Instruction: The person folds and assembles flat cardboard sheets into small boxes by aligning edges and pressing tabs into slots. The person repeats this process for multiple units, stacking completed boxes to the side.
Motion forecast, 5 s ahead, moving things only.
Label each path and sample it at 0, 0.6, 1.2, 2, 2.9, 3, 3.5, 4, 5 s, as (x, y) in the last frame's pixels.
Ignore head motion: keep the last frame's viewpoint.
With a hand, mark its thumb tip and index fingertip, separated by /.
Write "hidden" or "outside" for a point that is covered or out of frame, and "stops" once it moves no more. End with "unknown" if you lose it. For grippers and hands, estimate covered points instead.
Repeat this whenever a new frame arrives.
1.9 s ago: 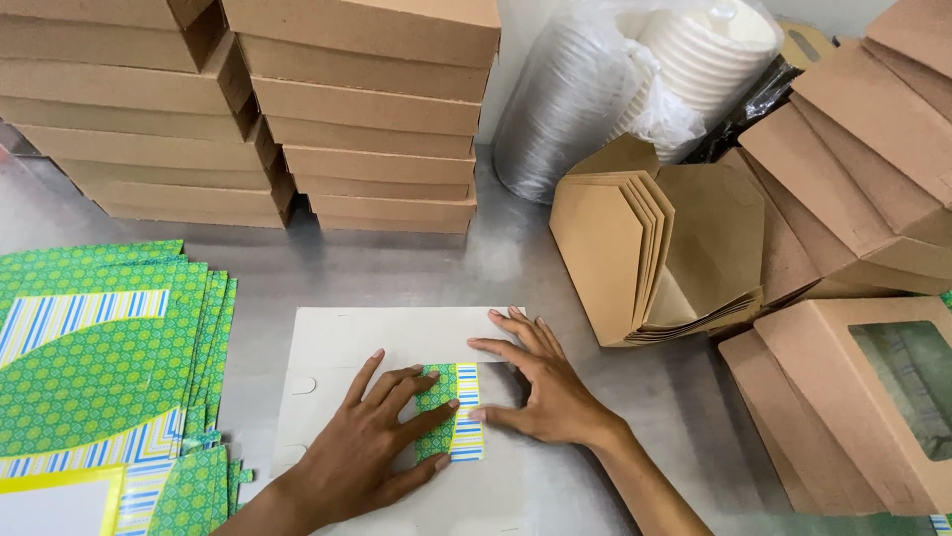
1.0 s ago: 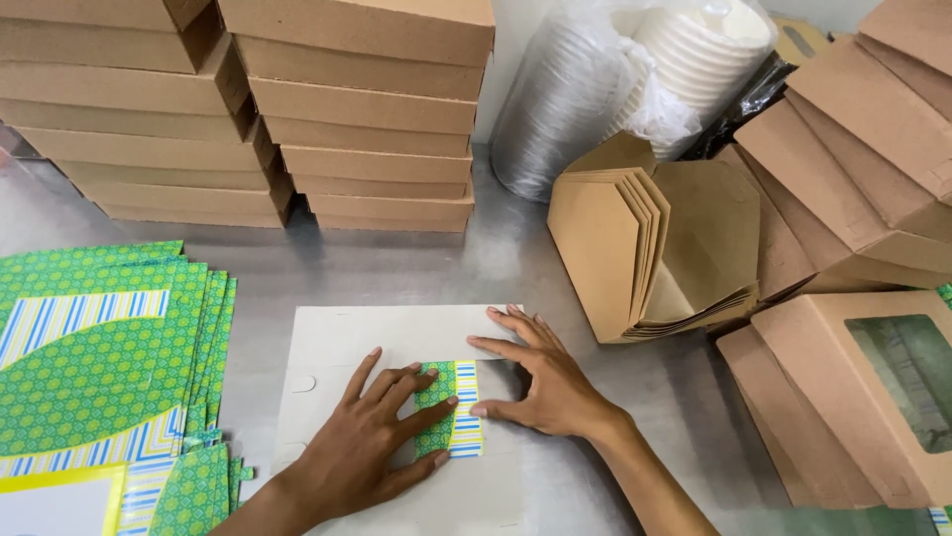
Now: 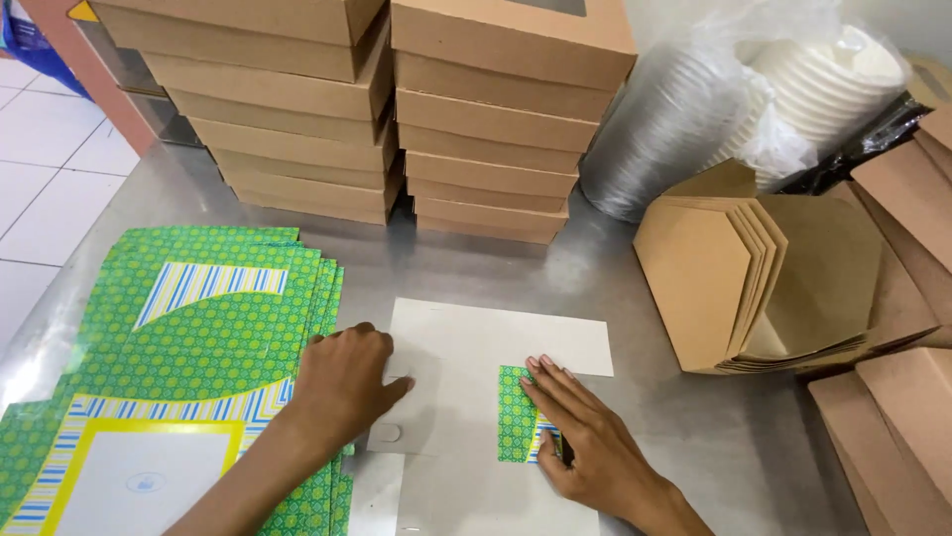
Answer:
green patterned cardboard box blank: (491, 420) (493, 422) (491, 422) (505, 428) (525, 433) (523, 433) (536, 434) (544, 437) (536, 443)
left hand: (411, 381)/(373, 371) (411, 363)/(383, 371) (434, 389)/(395, 308) (433, 350)/(426, 337) (451, 386)/(442, 357) (448, 398)/(445, 353) (461, 433)/(437, 311) (493, 436)/(517, 389) (487, 399)/(477, 341)
right hand: (544, 434)/(521, 378) (547, 429)/(526, 375) (544, 425)/(525, 378) (539, 420)/(533, 386) (547, 399)/(547, 376) (548, 399)/(547, 375) (552, 401)/(557, 365) (567, 386)/(542, 374) (524, 424)/(522, 392)

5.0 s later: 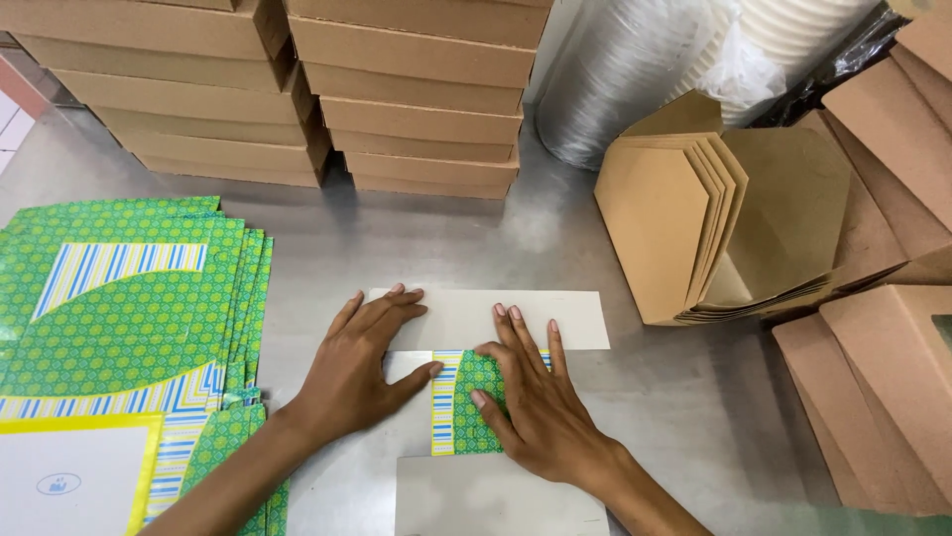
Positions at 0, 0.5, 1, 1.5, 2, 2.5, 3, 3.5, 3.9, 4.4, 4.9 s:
green patterned cardboard box blank: (491, 411) (490, 410) (489, 410) (490, 411) (491, 412) (492, 411) (492, 410) (492, 412) (492, 412) (490, 418) (490, 380)
left hand: (439, 368)/(426, 308) (445, 428)/(429, 305) (444, 467)/(435, 304) (448, 395)/(435, 305) (439, 353)/(428, 301) (443, 424)/(425, 295) (448, 421)/(429, 297) (444, 372)/(428, 296) (443, 462)/(463, 346) (442, 468)/(448, 358) (264, 279)/(357, 253)
right hand: (475, 393)/(474, 359) (491, 392)/(477, 366) (465, 424)/(476, 364) (467, 423)/(476, 364) (466, 424)/(477, 365) (467, 424)/(478, 365) (467, 424)/(478, 365) (467, 425)/(478, 364) (470, 426)/(478, 337) (457, 435)/(497, 433) (585, 343)/(563, 310)

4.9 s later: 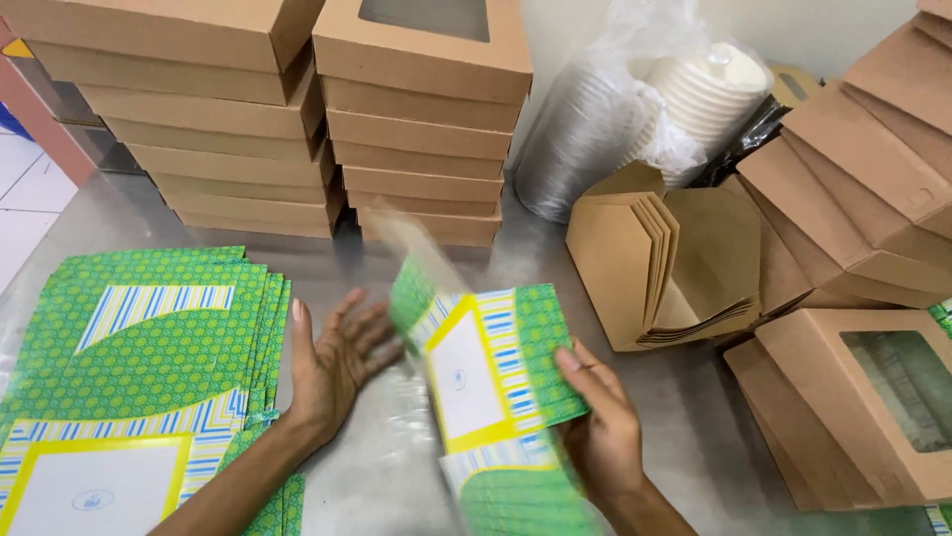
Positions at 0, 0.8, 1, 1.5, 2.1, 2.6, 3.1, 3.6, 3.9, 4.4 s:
green patterned cardboard box blank: (483, 395) (451, 409) (455, 418) (463, 420) (465, 417) (463, 414) stops
left hand: (292, 309)/(366, 290) (377, 324)/(366, 299) (394, 339)/(372, 327) (376, 446)/(382, 345) (534, 486)/(505, 401) (529, 493)/(479, 386) (524, 493)/(491, 395) (517, 489)/(492, 396) stops
right hand: (561, 357)/(543, 334) (546, 384)/(530, 377) (546, 391)/(531, 394) (556, 396)/(567, 424) (534, 390)/(578, 402) (520, 415)/(507, 389) (515, 362)/(516, 337) (512, 390)/(513, 335) (516, 427)/(513, 334) (513, 418)/(514, 334)

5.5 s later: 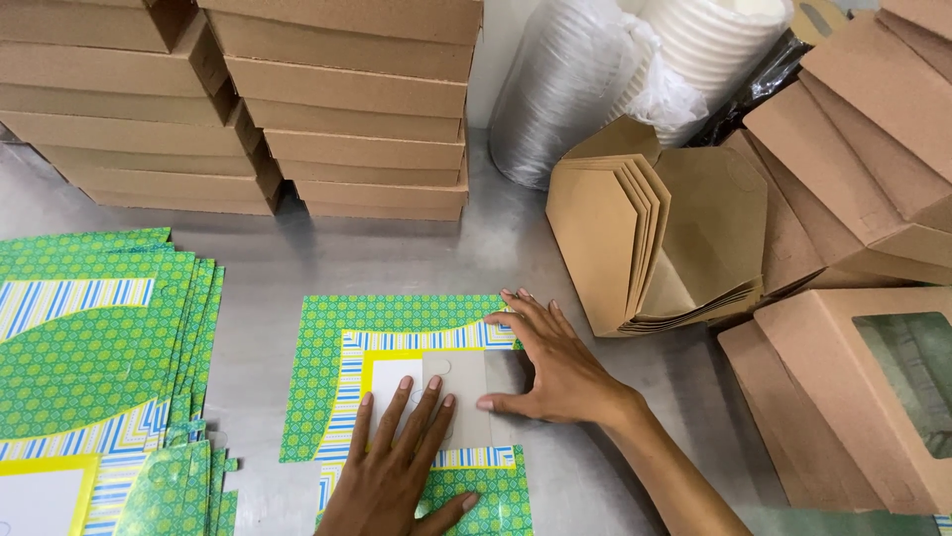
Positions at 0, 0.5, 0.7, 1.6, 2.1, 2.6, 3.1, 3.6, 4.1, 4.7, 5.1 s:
green patterned cardboard box blank: (418, 415) (417, 416) (417, 416) (421, 419) (423, 415) (422, 417) (424, 410) (429, 409) (422, 408) (468, 413) (465, 418)
left hand: (481, 498)/(453, 397) (481, 498)/(453, 397) (480, 498)/(452, 398) (365, 409)/(291, 342) (374, 413)/(309, 340) (373, 414)/(305, 337) (372, 403)/(313, 332) (354, 372)/(327, 334) (400, 429)/(404, 388) (385, 416)/(390, 374) (373, 411)/(370, 370)
right hand: (478, 408)/(483, 322) (480, 428)/(480, 323) (478, 400)/(482, 323) (470, 415)/(474, 316) (454, 394)/(458, 288) (457, 394)/(474, 319) (472, 314)/(473, 301) (491, 380)/(488, 386) (439, 358)/(449, 380) (459, 427)/(455, 371) (454, 429)/(450, 374)

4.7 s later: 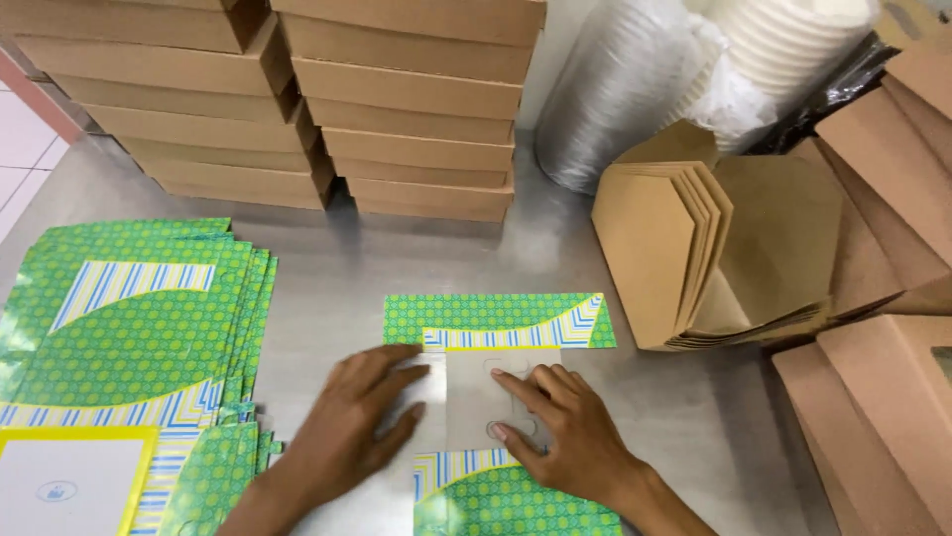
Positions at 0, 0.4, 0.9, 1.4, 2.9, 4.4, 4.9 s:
stack of flat green patterned box blanks: (117, 381) (117, 381) (97, 381) (105, 380) stops
left hand: (422, 411)/(428, 370) (411, 405)/(409, 365) outside/(185, 474) outside/(223, 479) (453, 436)/(453, 334) (447, 439)/(452, 324) (449, 387)/(448, 315)

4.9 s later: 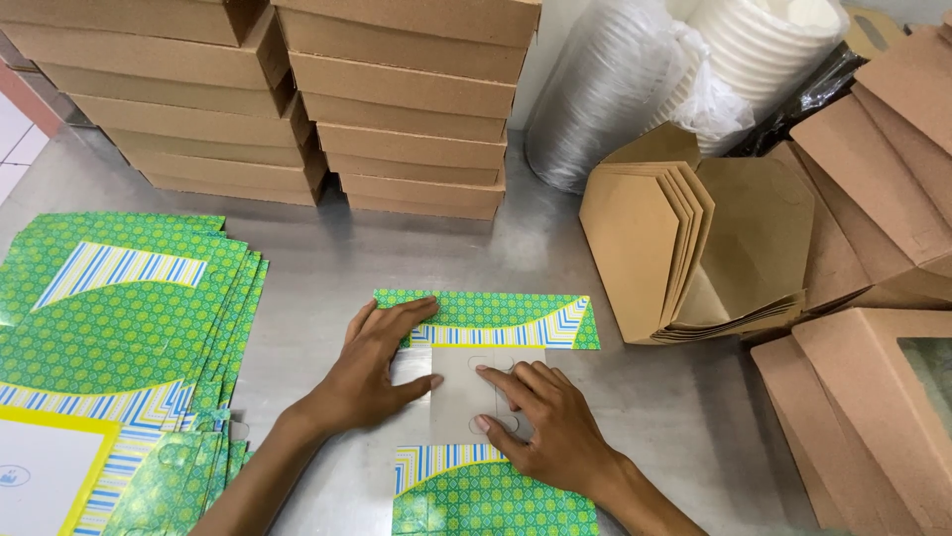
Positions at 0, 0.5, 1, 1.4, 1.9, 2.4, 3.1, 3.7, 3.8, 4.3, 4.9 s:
green patterned cardboard box blank: (489, 412) (489, 414) (491, 413) (489, 413) (488, 415) (507, 414) (490, 396) (445, 405) (440, 407) (439, 412) (459, 436)
left hand: (440, 381)/(439, 310) (435, 353)/(435, 306) (440, 434)/(441, 308) (445, 420)/(441, 309) (431, 356)/(440, 348) (411, 398)/(388, 383) (236, 421)/(240, 449) (376, 466)/(396, 478) (395, 460)/(417, 472) (424, 498)/(450, 498) outside
right hand: (481, 420)/(477, 371) (480, 421)/(478, 370) (481, 420)/(478, 369) (481, 420)/(478, 369) (502, 404)/(514, 348) (596, 397)/(587, 347) (711, 391)/(651, 340) (552, 400)/(520, 406) (526, 413)/(493, 410) (605, 368)/(588, 323) (594, 461)/(630, 419)

